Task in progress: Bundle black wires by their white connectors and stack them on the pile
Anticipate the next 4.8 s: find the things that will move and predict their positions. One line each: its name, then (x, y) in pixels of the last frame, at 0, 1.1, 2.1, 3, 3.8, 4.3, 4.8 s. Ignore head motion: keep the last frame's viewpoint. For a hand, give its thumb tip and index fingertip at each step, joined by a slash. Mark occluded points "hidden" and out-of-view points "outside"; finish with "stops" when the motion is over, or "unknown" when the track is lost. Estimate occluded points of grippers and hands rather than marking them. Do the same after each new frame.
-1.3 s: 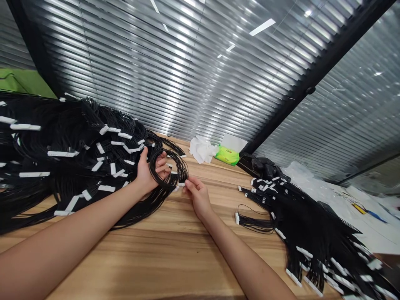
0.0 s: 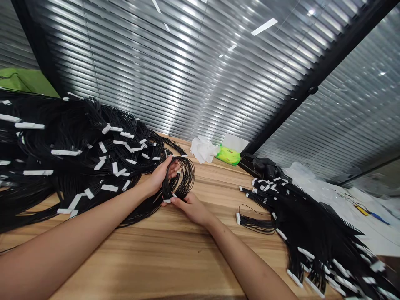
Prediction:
black wire harness with white connectors: (182, 167) (191, 167) (185, 165) (185, 166) (183, 164) (183, 165) (182, 170)
left hand: (174, 154)/(179, 163) (184, 180)/(188, 191) (186, 177)/(197, 180) (187, 176)/(196, 171) (190, 180)/(200, 177) (192, 178)/(200, 184) (189, 176)/(201, 178)
right hand: (172, 196)/(164, 204) (182, 186)/(167, 193) (182, 184)/(176, 190) (181, 186)/(173, 189) (185, 183)/(175, 195) stops

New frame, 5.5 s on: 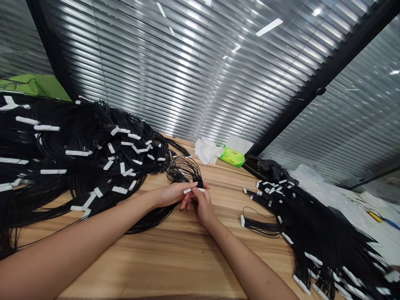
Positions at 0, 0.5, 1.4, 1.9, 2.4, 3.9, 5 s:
black wire harness with white connectors: (186, 167) (188, 169) (199, 166) (204, 174) (201, 176) (192, 174) (201, 176)
left hand: (200, 182)/(194, 199) (191, 172)/(204, 182) (195, 172)/(196, 186) (197, 181)/(197, 179) (196, 184)/(194, 189) (181, 173)/(180, 154) (194, 180)/(195, 180)
right hand: (192, 185)/(185, 199) (189, 187)/(180, 199) (198, 185)/(188, 197) (203, 184)/(196, 198) (200, 183)/(199, 200) (191, 190)/(187, 205) (203, 182)/(196, 197)

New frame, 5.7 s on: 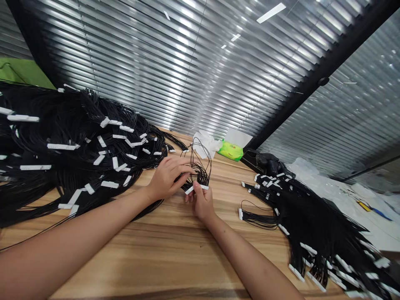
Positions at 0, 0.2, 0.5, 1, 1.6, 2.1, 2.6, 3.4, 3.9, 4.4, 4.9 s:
black wire harness with white connectors: (196, 167) (193, 168) (185, 168) (199, 167) (201, 168) (195, 170) (184, 173) (185, 173) stops
left hand: (187, 173)/(193, 170) (180, 162)/(185, 155) (177, 155)/(181, 150) (191, 177)/(192, 177) (192, 180)/(189, 183) (176, 165)/(178, 161) (166, 143)/(167, 162) (191, 170)/(191, 169) (193, 172)/(193, 173) (186, 162)/(187, 162) (191, 169)/(192, 170)
right hand: (194, 180)/(188, 196) (192, 181)/(187, 198) (184, 189)/(183, 207) (199, 176)/(191, 191) (201, 177)/(195, 193) (203, 181)/(196, 193) (192, 187)/(191, 201) (189, 187)/(189, 202) (190, 185)/(189, 201) (191, 184)/(189, 202) (192, 183)/(189, 198)

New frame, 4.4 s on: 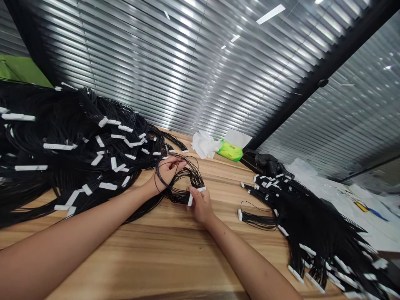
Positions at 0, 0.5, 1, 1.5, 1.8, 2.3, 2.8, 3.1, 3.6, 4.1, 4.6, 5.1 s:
black wire harness with white connectors: (185, 172) (187, 174) (189, 172) (194, 171) (198, 170) (196, 168) (196, 169) (191, 170) (190, 169) (189, 167) (200, 166) (192, 174)
left hand: (186, 162)/(186, 163) (191, 170)/(192, 171) (177, 155)/(175, 150) (190, 176)/(189, 176) (192, 181)/(194, 181) (191, 178)/(193, 177) (190, 175)/(197, 172) (186, 164)/(189, 161) (181, 165)/(191, 157) (179, 161)/(186, 156) (185, 168)/(186, 167) (183, 167)/(181, 178)
right hand: (190, 185)/(188, 203) (192, 184)/(189, 199) (200, 177)/(196, 192) (201, 177)/(197, 193) (202, 176)/(199, 192) (200, 177)/(196, 193) (200, 177)/(195, 192) (195, 179)/(191, 196) (194, 180)/(189, 196) (195, 178)/(193, 193) (203, 174)/(196, 188) (185, 178)/(185, 178)

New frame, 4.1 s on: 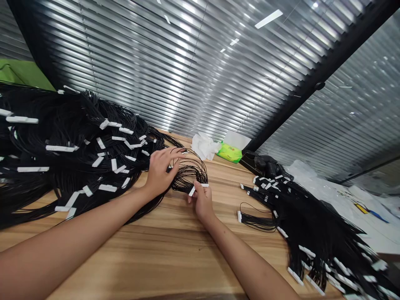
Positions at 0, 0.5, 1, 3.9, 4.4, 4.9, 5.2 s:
black wire harness with white connectors: (189, 168) (199, 167) (192, 175) hidden hidden hidden hidden
left hand: (179, 163)/(185, 158) (185, 169)/(186, 169) (182, 168)/(180, 180) unknown
right hand: (195, 179)/(192, 195) (202, 175)/(195, 189) (185, 180)/(184, 179) (101, 119)/(112, 125) (274, 184)/(275, 182) (293, 199)/(295, 197) (308, 195)/(304, 195)

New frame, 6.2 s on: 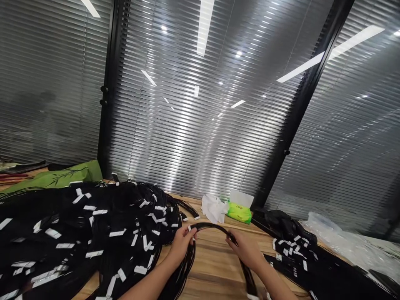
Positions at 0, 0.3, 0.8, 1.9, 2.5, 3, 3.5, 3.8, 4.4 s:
black wire harness with white connectors: (225, 232) (210, 209) (215, 207) (211, 218) (214, 222) (216, 224) (197, 224) (196, 225) (194, 223)
left hand: (198, 227)/(196, 234) (191, 220)/(190, 225) (197, 224)/(201, 232) (204, 247)/(206, 254) (204, 250)/(208, 253) (206, 251)/(209, 258) (205, 237)/(210, 234) stops
right hand: (228, 238)/(228, 239) (237, 258)/(235, 253) (219, 238)/(211, 243) (212, 245)/(198, 254) (204, 251)/(196, 258) (204, 253)/(196, 256) (206, 248)/(199, 259) (209, 245)/(205, 259) (204, 251)/(199, 258)

